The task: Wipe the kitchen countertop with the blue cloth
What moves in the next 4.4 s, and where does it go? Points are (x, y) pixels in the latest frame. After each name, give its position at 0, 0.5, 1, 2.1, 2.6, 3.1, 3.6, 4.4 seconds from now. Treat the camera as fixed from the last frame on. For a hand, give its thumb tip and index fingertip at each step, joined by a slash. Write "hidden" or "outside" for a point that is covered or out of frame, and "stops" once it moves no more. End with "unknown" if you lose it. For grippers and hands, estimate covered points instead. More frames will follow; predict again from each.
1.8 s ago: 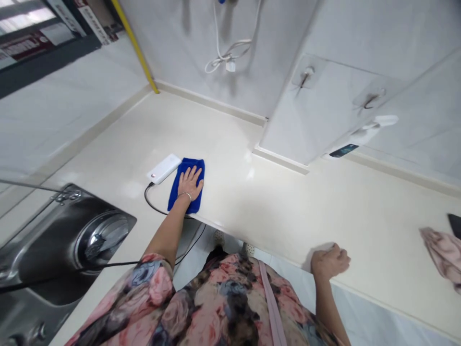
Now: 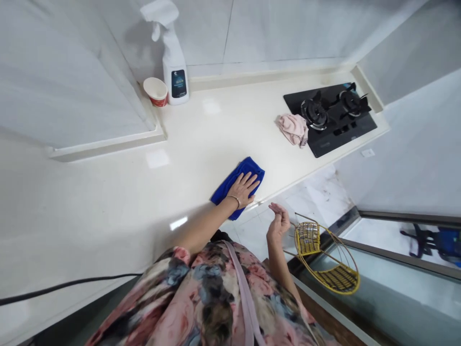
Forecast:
blue cloth: (238, 186) (170, 221) (192, 216) (203, 206) (110, 229) (100, 229) (24, 229) outside
left hand: (254, 195)/(259, 181) (193, 228)/(202, 213) (211, 232)/(222, 220) unknown
right hand: (277, 213)/(275, 207) (203, 214)/(194, 206) (224, 229)/(218, 212) (198, 213)/(201, 192) (111, 235)/(89, 220) (89, 234)/(70, 217) unknown

